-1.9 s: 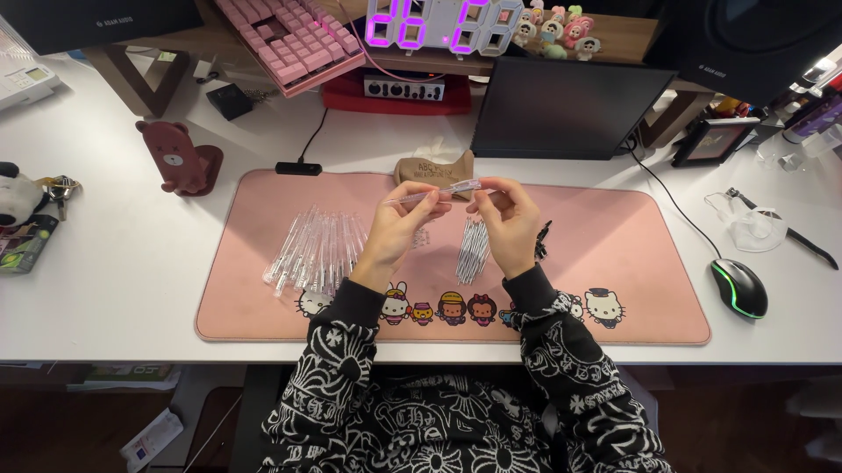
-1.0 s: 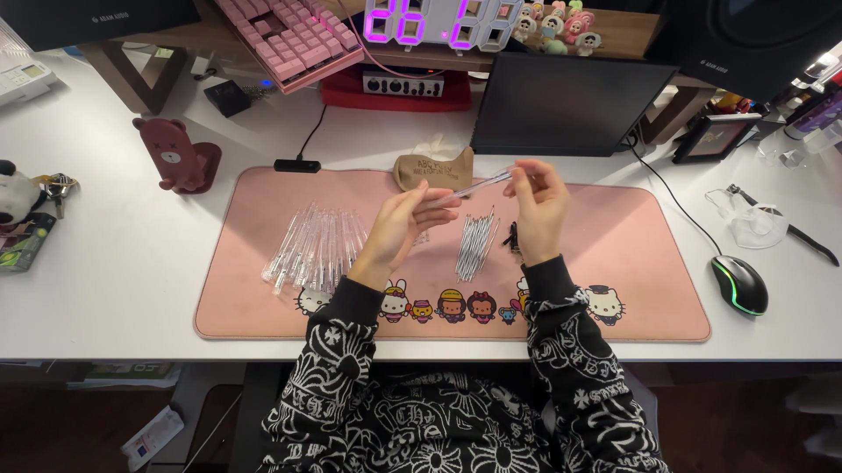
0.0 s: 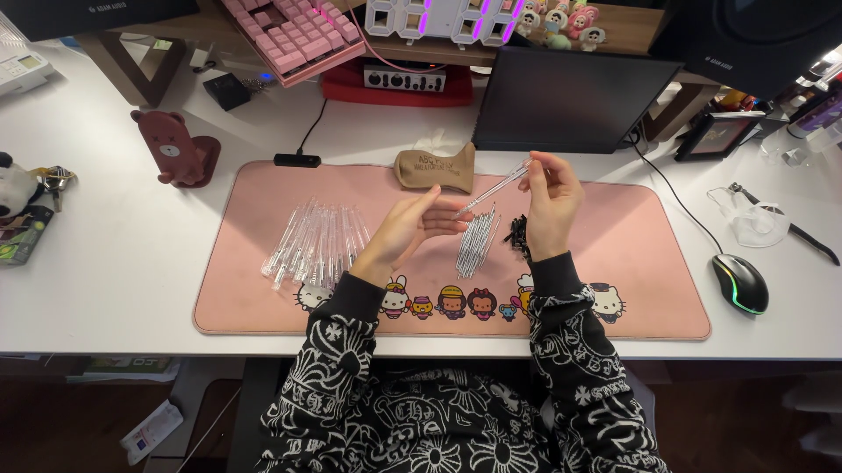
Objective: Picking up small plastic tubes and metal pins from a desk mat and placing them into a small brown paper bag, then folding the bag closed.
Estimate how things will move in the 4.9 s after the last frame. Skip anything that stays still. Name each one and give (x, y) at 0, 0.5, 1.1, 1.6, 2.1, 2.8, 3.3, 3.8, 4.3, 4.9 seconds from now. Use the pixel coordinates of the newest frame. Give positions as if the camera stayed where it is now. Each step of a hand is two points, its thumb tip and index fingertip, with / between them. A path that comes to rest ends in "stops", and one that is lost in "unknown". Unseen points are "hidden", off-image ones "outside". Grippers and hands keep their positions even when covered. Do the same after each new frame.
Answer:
clear plastic pen barrel: (493, 189) (470, 227) (431, 262) (433, 263) (434, 261) (432, 272) stops
thin white pen refill: hidden hidden hidden hidden (494, 226) (366, 155) (369, 174) (390, 194) (458, 164) (459, 175)
white tissue: (438, 142) (438, 142) (438, 142) (438, 142) (438, 142) (438, 142) (436, 131) (433, 117) (456, 156) (460, 168)
left hand: (438, 186)/(464, 206) (461, 254)/(466, 244) (423, 288)/(413, 288) (430, 289)/(415, 286) (438, 262)/(422, 267) (370, 156)/(374, 158) (367, 166)/(371, 170) (387, 167)/(395, 177) (459, 171)/(456, 178) (462, 190)/(463, 186)
right hand: (534, 162)/(532, 153) (486, 199)/(488, 189) (491, 248)/(502, 257) (492, 250)/(498, 254) (493, 245)/(504, 248) (408, 160)/(413, 158) (425, 141)/(432, 133) (439, 118)/(449, 86) (461, 170)/(456, 161) (470, 170)/(461, 172)

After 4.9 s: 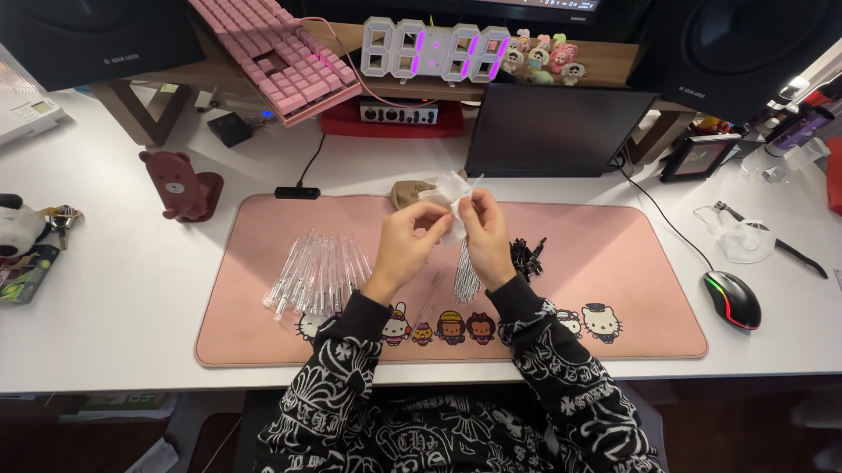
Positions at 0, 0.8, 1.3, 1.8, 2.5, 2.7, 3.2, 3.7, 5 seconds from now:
thin white pen refill: (450, 204) (452, 209) (451, 214) (455, 218) (448, 207) (441, 214) (427, 214) (447, 214) (450, 215)
white tissue: (451, 197) (452, 197) (456, 196) (461, 197) (462, 193) (459, 195) (470, 190) (449, 206) (454, 201)
left hand: (453, 218)/(454, 215) (453, 218)/(452, 221) (453, 218)/(455, 223) (455, 223)/(453, 227) (451, 214)/(447, 199) (452, 214)/(452, 201) (421, 197)/(429, 200) (454, 222)/(453, 222) (452, 222)/(450, 224)
right hand: (460, 199)/(452, 200) (464, 197)/(458, 201) (470, 192)/(463, 196) (477, 191)/(469, 194) (480, 193)/(469, 194) (477, 197)/(468, 198) (488, 188)/(479, 189) (456, 203)/(453, 207) (461, 197)/(457, 204)

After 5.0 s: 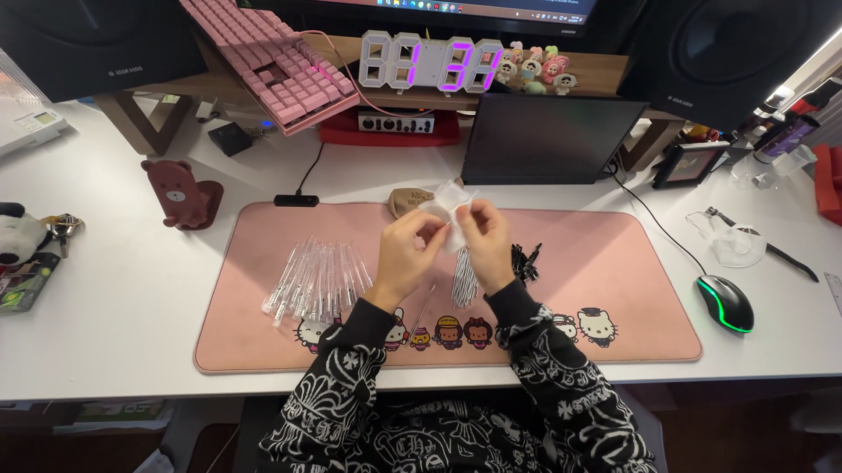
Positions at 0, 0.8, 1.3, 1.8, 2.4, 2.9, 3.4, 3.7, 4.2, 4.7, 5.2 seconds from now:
thin white pen refill: (447, 221) (451, 225) (451, 224) (431, 215) (421, 212) (443, 221) (448, 228) (436, 219) (413, 205) (450, 226) (503, 204)
white tissue: (451, 208) (455, 206) (459, 207) (453, 210) (448, 211) (444, 207) (451, 208) (494, 178) (485, 198) stops
left hand: (450, 227)/(448, 230) (450, 230)/(449, 231) (448, 228)/(448, 227) (436, 211)/(428, 196) (429, 207)/(436, 207) (449, 223)/(446, 240) (450, 226)/(447, 243) (438, 225)/(437, 239) (410, 212)/(422, 216) (447, 236)/(438, 221) (454, 292)/(431, 288)
right hand: (458, 203)/(454, 210) (464, 202)/(459, 208) (470, 197)/(465, 202) (466, 204)/(461, 208) (461, 209)/(458, 213) (450, 212)/(447, 214) (465, 206)/(459, 209) (505, 178)/(505, 180) (494, 207)/(497, 199) (451, 240)/(441, 227) (504, 203)/(489, 196)

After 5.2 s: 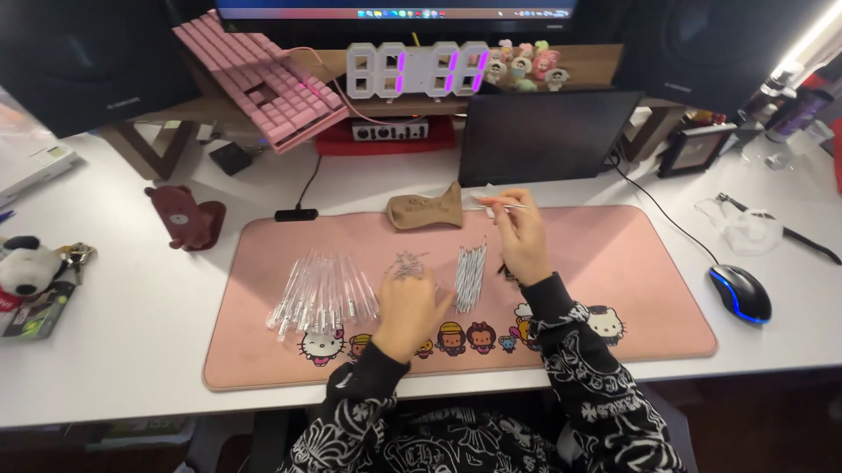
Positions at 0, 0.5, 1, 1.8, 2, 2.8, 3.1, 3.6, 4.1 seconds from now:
clear plastic pen barrel: (431, 301) (435, 292) (439, 284) (435, 278) (436, 270) (430, 270) (433, 274) stops
thin white pen refill: (497, 205) (499, 205) (497, 206) (492, 204) (490, 196) (491, 204) (492, 205) (485, 209) (471, 217)
left hand: (456, 297)/(432, 293) (443, 297)/(431, 298) (445, 290)/(429, 291) (447, 275)/(435, 277) (446, 265)/(439, 266) (438, 250)/(440, 254) (442, 253)/(445, 256) stops
right hand: (498, 204)/(483, 198) (498, 205)/(513, 178) (495, 206)/(509, 177) (490, 208)/(522, 170) (487, 198)/(518, 163) (494, 203)/(520, 171) (495, 203)/(522, 171) (491, 205)/(517, 172) (474, 217)/(496, 178)

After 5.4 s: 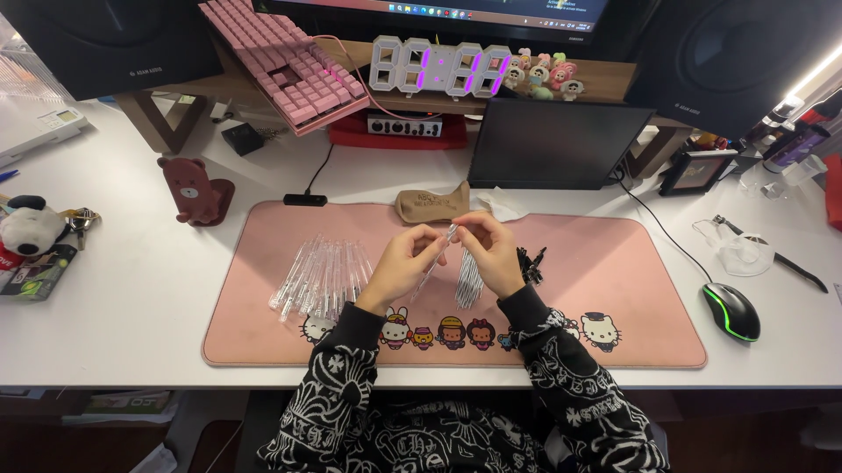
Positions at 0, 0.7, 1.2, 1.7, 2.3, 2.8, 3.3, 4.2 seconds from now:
clear plastic pen barrel: (435, 259) (436, 257) (435, 257) (433, 254) (429, 255) (427, 277) (429, 297) (427, 296)
thin white pen refill: (439, 251) (437, 254) (436, 254) (434, 251) (430, 253) (427, 277) (429, 297) (427, 296)
left hand: (446, 240)/(450, 243) (445, 239)/(448, 243) (444, 238)/(448, 242) (442, 234)/(445, 240) (439, 234)/(442, 237) (435, 278)/(424, 279) (433, 300)/(420, 294) (438, 298)/(419, 294)
right hand: (458, 228)/(453, 218) (456, 231)/(452, 217) (456, 232)/(451, 217) (453, 234)/(450, 212) (477, 221)/(472, 199) (531, 244)/(532, 238) (537, 253)/(543, 251) (529, 242)/(537, 251)

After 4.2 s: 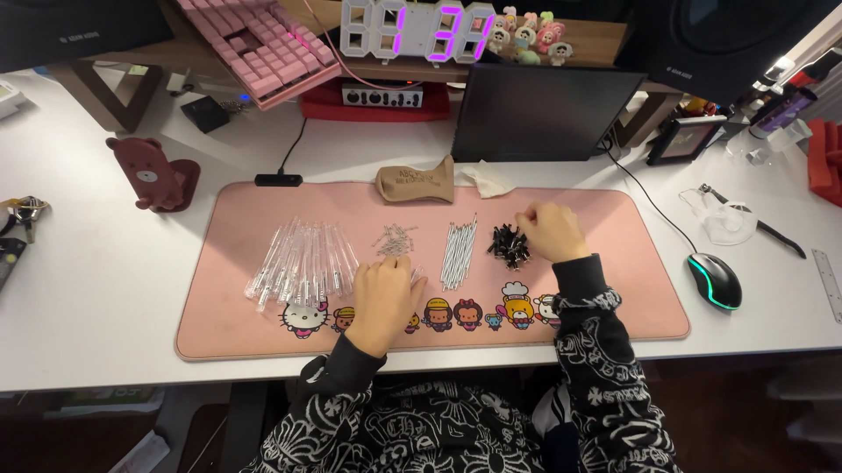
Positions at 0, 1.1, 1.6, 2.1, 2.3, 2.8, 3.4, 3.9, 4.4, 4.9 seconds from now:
clear plastic pen barrel: (413, 279) (402, 298) stops
thin white pen refill: (413, 279) (402, 298) stops
small black pen clicker: hidden (395, 186) (382, 181) (408, 155) (413, 160) (421, 179) (427, 183) stops
small brown paper bag: (416, 181) (416, 181) (415, 180) (430, 166) (437, 161) (431, 168) (434, 172) stops
left hand: (425, 279)/(405, 276) (392, 203)/(393, 202) (378, 197)/(381, 194) (408, 170)/(407, 166) (415, 172)/(415, 171) (424, 183)/(424, 180) (430, 189)/(425, 184) (427, 191)/(424, 186) stops
right hand: (517, 218)/(525, 227) (408, 200)/(410, 186) (387, 193)/(391, 189) (435, 167)/(438, 169) (438, 172)/(440, 174) (425, 180)/(427, 170) (432, 174)/(426, 180) (429, 179)/(426, 180) stops

